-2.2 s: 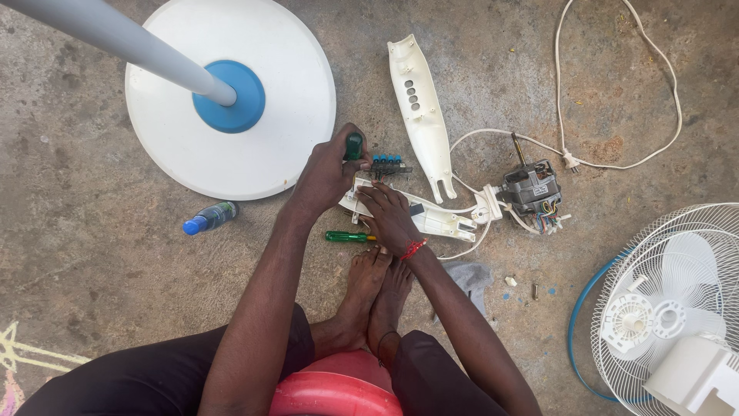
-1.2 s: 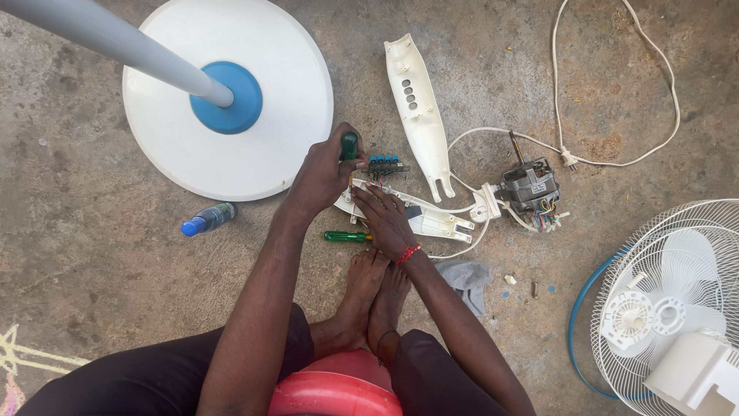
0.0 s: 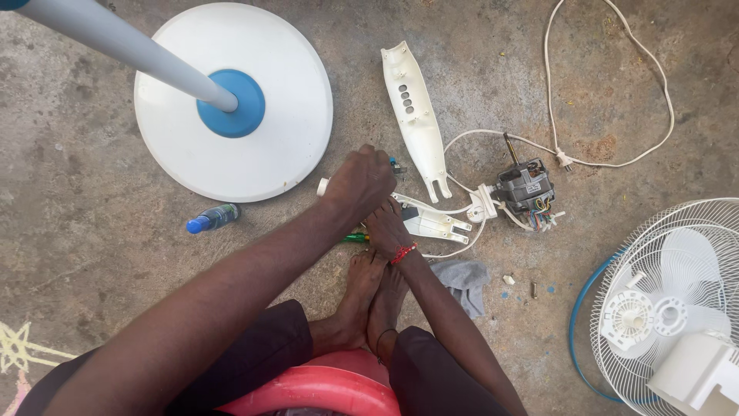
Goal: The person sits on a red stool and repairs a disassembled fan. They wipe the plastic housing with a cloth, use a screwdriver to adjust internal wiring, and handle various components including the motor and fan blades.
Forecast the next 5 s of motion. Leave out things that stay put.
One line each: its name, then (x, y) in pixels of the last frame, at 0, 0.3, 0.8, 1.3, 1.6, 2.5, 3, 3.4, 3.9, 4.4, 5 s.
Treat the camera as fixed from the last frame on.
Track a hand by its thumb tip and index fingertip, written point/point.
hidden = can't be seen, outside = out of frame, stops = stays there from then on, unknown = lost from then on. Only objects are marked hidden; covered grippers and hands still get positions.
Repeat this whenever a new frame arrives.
large green-handled screwdriver: hidden hidden hidden hidden hidden hidden hidden (355, 168) (349, 169) (340, 176) (338, 179)
left hand: (353, 180)/(353, 175) (365, 188)/(357, 184) (357, 185)/(357, 172) (350, 201)/(357, 183) (346, 198)/(340, 188) (345, 201)/(339, 190) (347, 203)/(338, 189) (351, 202)/(339, 191) (341, 207)/(335, 191) (337, 214)/(335, 193) (338, 208)/(341, 186)

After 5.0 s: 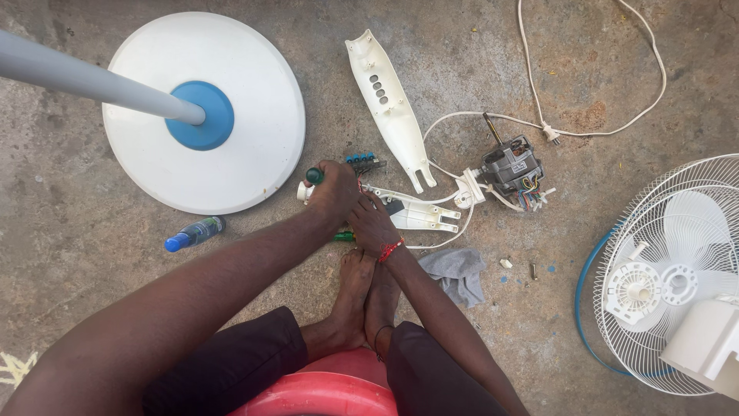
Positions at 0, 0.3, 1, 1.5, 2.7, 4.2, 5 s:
large green-handled screwdriver: (316, 177) (313, 167) (265, 173) (270, 164) (289, 163) (311, 212) (323, 199)
left hand: (321, 207)/(320, 184) (311, 201)/(310, 191) (307, 195)/(307, 182) (299, 193)/(289, 188) (310, 193)/(296, 190) (325, 215)/(322, 210) (331, 216)/(327, 206)
right hand: (353, 224)/(343, 211) (349, 223)/(342, 206) (335, 202)/(337, 190) (346, 198)/(345, 191) (334, 207)/(338, 195) (336, 217)/(340, 204) (335, 213)/(339, 202)

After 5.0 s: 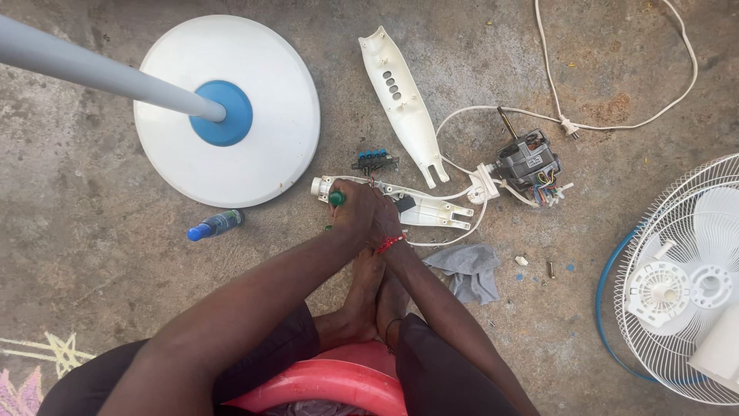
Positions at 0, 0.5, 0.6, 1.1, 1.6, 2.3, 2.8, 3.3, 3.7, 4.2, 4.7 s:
large green-handled screwdriver: (337, 199) (321, 206) (326, 201) (328, 192) (332, 190) (325, 215) (318, 210) (298, 204) (276, 198) (273, 187) (263, 180)
left hand: (345, 215)/(341, 205) (339, 211)/(340, 190) (344, 209)/(344, 193) (342, 203)/(341, 198) (346, 205)/(342, 202) (343, 210)/(340, 201) (339, 213)/(341, 198) (336, 208)/(334, 196) (324, 200)/(330, 190) (323, 197)/(335, 186) (327, 172)/(328, 164)
right hand: (351, 213)/(355, 202) (353, 209)/(356, 198) (353, 209)/(357, 197) (353, 208)/(354, 196) (353, 211)/(356, 198) (353, 209)/(356, 200) (354, 209)/(356, 198) (348, 212)/(355, 195) (346, 209)/(354, 185) (357, 199)/(359, 190) (407, 175)/(409, 168)

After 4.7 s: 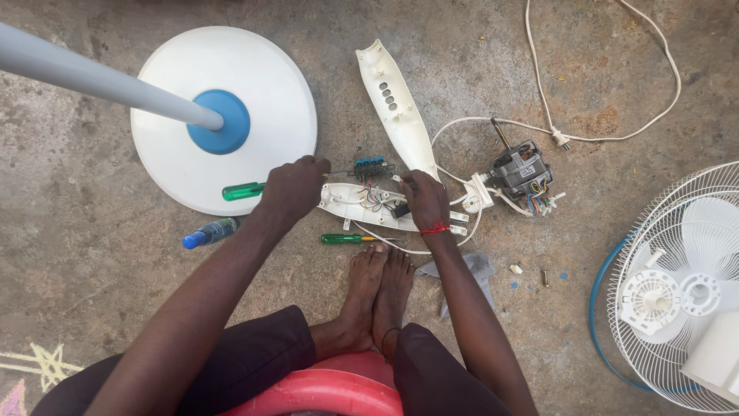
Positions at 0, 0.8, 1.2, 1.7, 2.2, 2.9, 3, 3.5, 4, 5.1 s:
large green-handled screwdriver: (259, 188) (317, 188) (321, 191) (327, 195) (327, 192) (330, 193) stops
left hand: (323, 181)/(323, 173) (337, 200)/(319, 180) (334, 207)/(322, 184) (332, 208)/(323, 184) (334, 208)/(325, 183) (338, 207)/(327, 184) stops
right hand: (402, 184)/(404, 177) (410, 219)/(407, 206) (410, 221)/(408, 208) (424, 212)/(419, 205) (413, 204)/(399, 208) (411, 211)/(400, 212) (414, 209)/(401, 213) (407, 217)/(403, 211) (414, 220)/(411, 203) (418, 223)/(409, 215)

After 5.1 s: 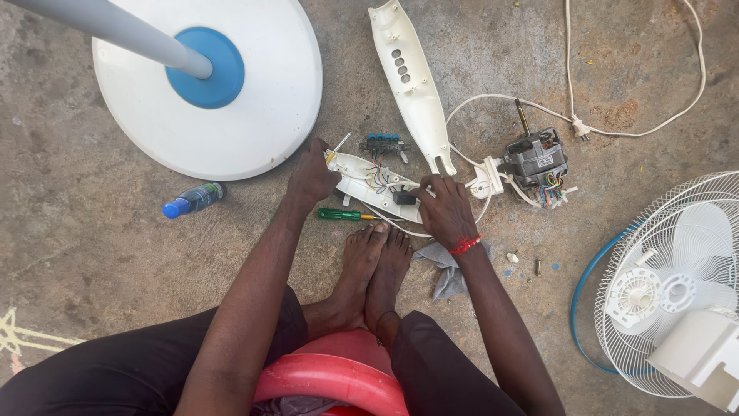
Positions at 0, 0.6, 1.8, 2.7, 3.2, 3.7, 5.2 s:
large green-handled screwdriver: (330, 157) (331, 157) (309, 183) (307, 181) (307, 181) (306, 181) (314, 176)
white plastic housing half without button holes: (388, 191) (388, 190) (385, 191) (388, 189) (388, 191) (388, 190) (386, 211)
small black capacitor: (404, 198) (404, 198) (398, 203) (406, 200) (401, 200) (398, 204) (388, 171)
left hand: (336, 176)/(323, 147) (337, 176)/(324, 147) (337, 177)/(324, 151) (335, 180)/(324, 152) (337, 178)/(324, 152) (338, 179)/(324, 152) (327, 199)/(329, 178)
right hand: (422, 203)/(414, 192) (412, 208)/(413, 193) (406, 212)/(408, 198) (413, 213)/(420, 189) (404, 209)/(403, 188) (400, 212)/(402, 190) (411, 178)/(417, 151)

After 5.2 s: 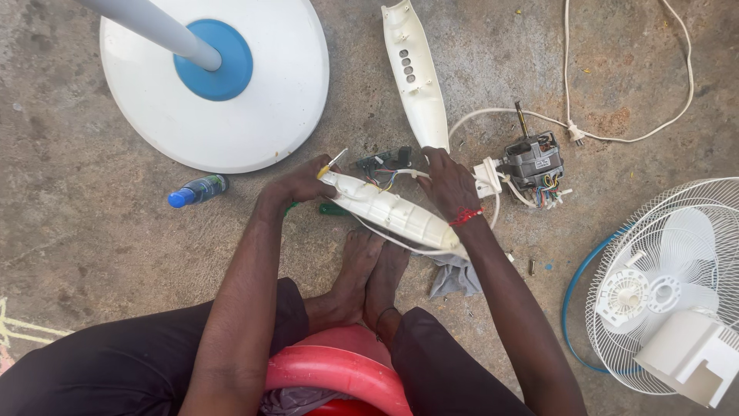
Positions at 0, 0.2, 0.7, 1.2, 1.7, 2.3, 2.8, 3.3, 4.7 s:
large green-handled screwdriver: (321, 174) (314, 166) (308, 171) (315, 174) (355, 186) (361, 176) (352, 192) (360, 171) (357, 141)
white plastic housing half without button holes: (390, 211) (387, 195) (391, 204) (393, 219) (389, 230) (393, 233) (394, 236) (390, 230) (394, 227)
switch block with blue buttons and wires: (379, 161) (379, 161) (379, 161) (379, 161) (379, 161) (432, 156) (441, 164) (462, 141) (451, 141)
small black capacitor: (403, 156) (403, 156) (403, 156) (403, 156) (403, 156) (417, 182) (426, 185) (427, 174) (428, 158)
left hand: (334, 197)/(335, 177) (327, 187)/(318, 157) (323, 190)/(322, 173) (336, 196)/(331, 181) (394, 206)/(373, 162) (375, 189)/(388, 179) (382, 217)/(392, 200) (384, 182)/(380, 171) (372, 163)/(364, 138)
right hand: (416, 180)/(423, 153) (441, 203)/(452, 190) (464, 241)/(469, 204) (457, 246)/(460, 238) (443, 269)/(451, 257) (446, 270)/(454, 257) (445, 270)/(451, 260) (441, 274)/(449, 261) (448, 279)/(460, 254)

